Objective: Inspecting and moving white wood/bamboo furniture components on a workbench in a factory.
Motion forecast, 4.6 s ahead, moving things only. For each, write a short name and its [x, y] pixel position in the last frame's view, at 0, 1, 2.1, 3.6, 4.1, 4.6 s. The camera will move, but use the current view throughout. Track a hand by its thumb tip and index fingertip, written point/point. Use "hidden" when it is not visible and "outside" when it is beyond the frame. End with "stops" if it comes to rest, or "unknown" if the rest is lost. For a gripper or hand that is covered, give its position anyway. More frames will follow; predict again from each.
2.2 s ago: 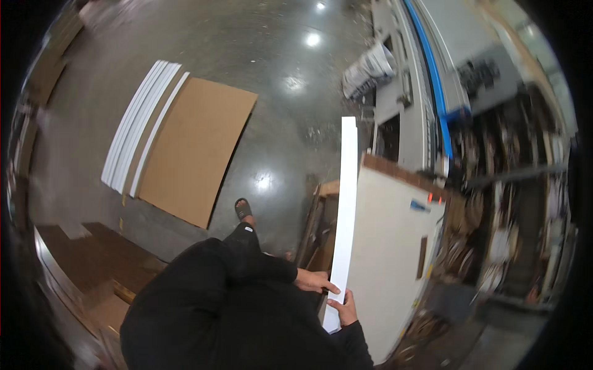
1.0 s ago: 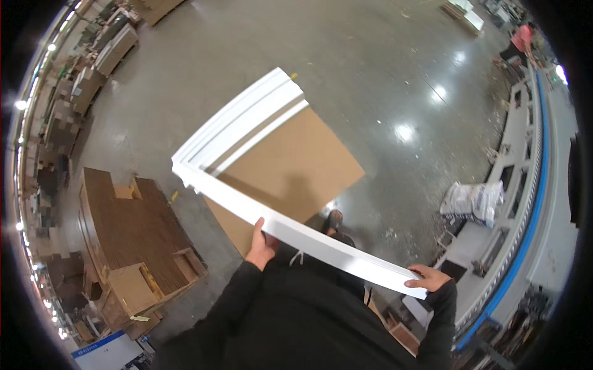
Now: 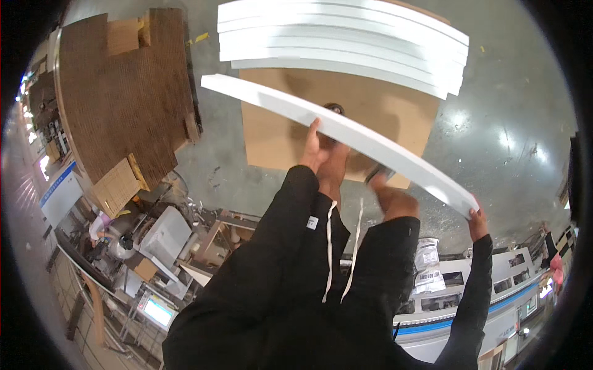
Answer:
bundle of long white strips: [347, 132] [393, 83] [238, 69] stops
left hand: [316, 117]/[328, 114] [349, 70]/[354, 68] [336, 117]/[339, 126] [297, 233]/[297, 227] [310, 228]/[313, 224] [254, 234]/[259, 228]
right hand: [471, 210]/[470, 195] [431, 118]/[434, 111] [420, 126]/[422, 124] [440, 136]/[442, 131] [343, 126]/[345, 120] [242, 95]/[248, 89]

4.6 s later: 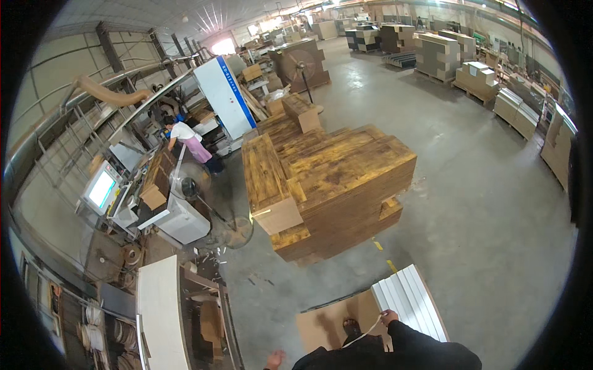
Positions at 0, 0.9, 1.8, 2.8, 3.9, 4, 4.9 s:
left hand: [283, 351]/[282, 350] [275, 349]/[275, 347] [284, 335]/[281, 333] [276, 353]/[276, 352] outside outside [185, 339]/[185, 339]
right hand: [378, 315]/[380, 314] [363, 309]/[365, 306] [376, 307]/[378, 307] [362, 302]/[363, 303] [315, 316]/[318, 315] [315, 310]/[319, 309] [229, 297]/[230, 294]

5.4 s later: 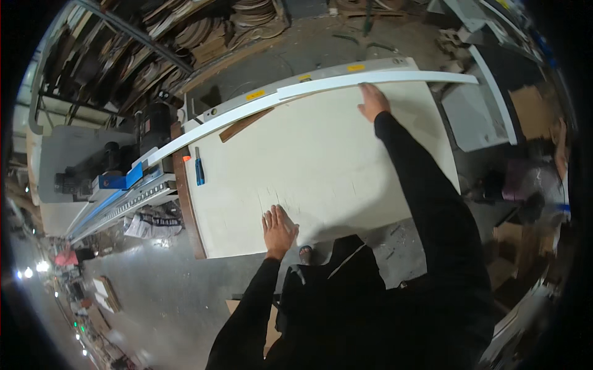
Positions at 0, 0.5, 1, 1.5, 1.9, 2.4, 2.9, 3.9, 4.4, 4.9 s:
long white strip: [385, 77] [355, 78] [294, 195] [279, 216] [306, 213] [333, 226] [351, 212] [371, 212] [346, 219] [279, 242]
long white strip: [208, 127] [208, 127] [208, 127] [208, 127] [215, 125] [243, 139] [324, 199] [349, 200] [332, 205] [307, 212]
left hand: [297, 226]/[277, 206] [296, 222]/[274, 206] [275, 215]/[266, 209] [253, 232]/[249, 224] [192, 158]/[181, 142] [223, 155]/[222, 142] [302, 200]/[304, 193] [282, 224]/[273, 212] [294, 222]/[287, 210] [302, 221]/[294, 208]
right hand: [364, 104]/[364, 85] [373, 100]/[368, 87] [326, 191]/[325, 184] [351, 205]/[348, 194] [340, 207]/[338, 197] [336, 216]/[336, 206] [329, 211]/[332, 187] [431, 167]/[450, 157] [433, 164]/[445, 158] [333, 217]/[329, 192]

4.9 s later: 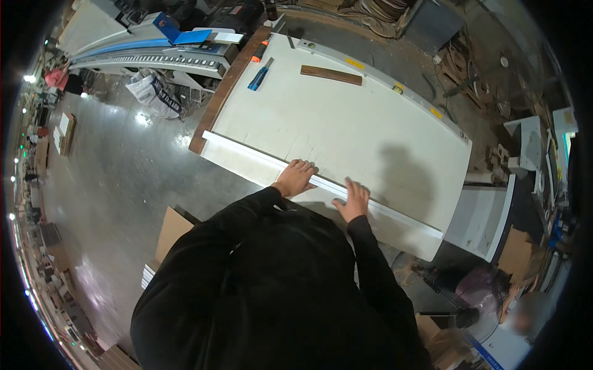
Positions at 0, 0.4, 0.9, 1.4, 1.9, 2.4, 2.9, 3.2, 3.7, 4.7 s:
left hand: [313, 185]/[315, 170] [265, 158]/[257, 138] [218, 139]/[209, 132] [223, 140]/[210, 130] [257, 153]/[240, 131] [264, 155]/[263, 154] [276, 159]/[275, 158] [282, 169]/[283, 162] [268, 168]/[269, 144] [226, 146]/[214, 128]

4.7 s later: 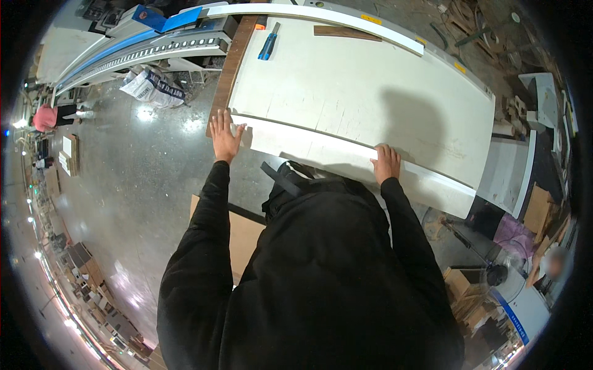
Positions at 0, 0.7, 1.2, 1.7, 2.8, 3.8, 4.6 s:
long white strip: [350, 149] [353, 150] [351, 150] [350, 150] [349, 150] [355, 153] [381, 156]
long white strip: [351, 145] [354, 146] [352, 147] [351, 146] [350, 146] [356, 149] [381, 152]
long white strip: [317, 14] [317, 14] [317, 14] [317, 14] [317, 14] [317, 14] [341, 22]
left hand: [245, 125]/[229, 109] [248, 125]/[239, 111] [218, 122]/[219, 121] [218, 121]/[220, 120] [220, 122]/[221, 121] [292, 104]/[281, 85] [296, 20]/[297, 10]
right hand: [373, 160]/[377, 150] [372, 159]/[376, 149] [373, 160]/[377, 150] [374, 160]/[378, 150] [373, 160]/[378, 150] [371, 161]/[376, 152] [367, 144]/[369, 135]

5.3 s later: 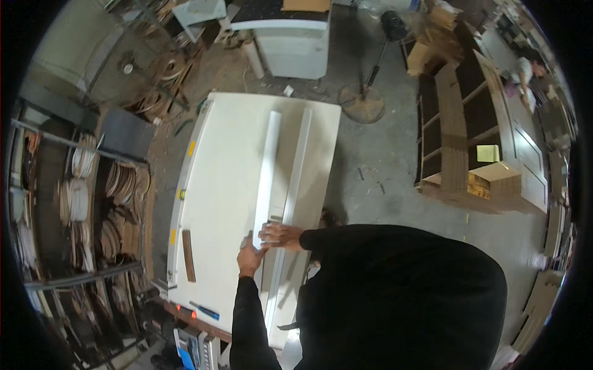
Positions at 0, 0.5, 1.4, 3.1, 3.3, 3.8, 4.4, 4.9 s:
long white strip: [286, 227] [289, 230] [291, 226] [288, 249] [289, 250] [295, 244] [293, 237] [286, 238]
long white strip: [283, 226] [284, 229] [287, 225] [283, 250] [284, 251] [291, 244] [289, 236] [282, 237]
long white strip: [260, 225] [281, 224] [280, 222] [274, 261] [275, 261] [281, 253] [278, 242] [272, 244]
long white strip: hidden hidden [173, 305] [173, 305] [173, 305] [173, 305] [186, 282] [252, 250]
left hand: [267, 246]/[253, 234] [286, 260]/[268, 251] [278, 251]/[275, 248] [280, 287]/[259, 289] [270, 316]/[253, 323] [223, 323]/[208, 333] [197, 290]/[186, 282] [268, 242]/[254, 235]
right hand: [276, 245]/[262, 246] [277, 247]/[263, 247] [298, 130]/[304, 106] [295, 231]/[281, 226] [296, 230]/[281, 226] [301, 229]/[286, 222] [298, 237]/[281, 228] [294, 241]/[266, 231]

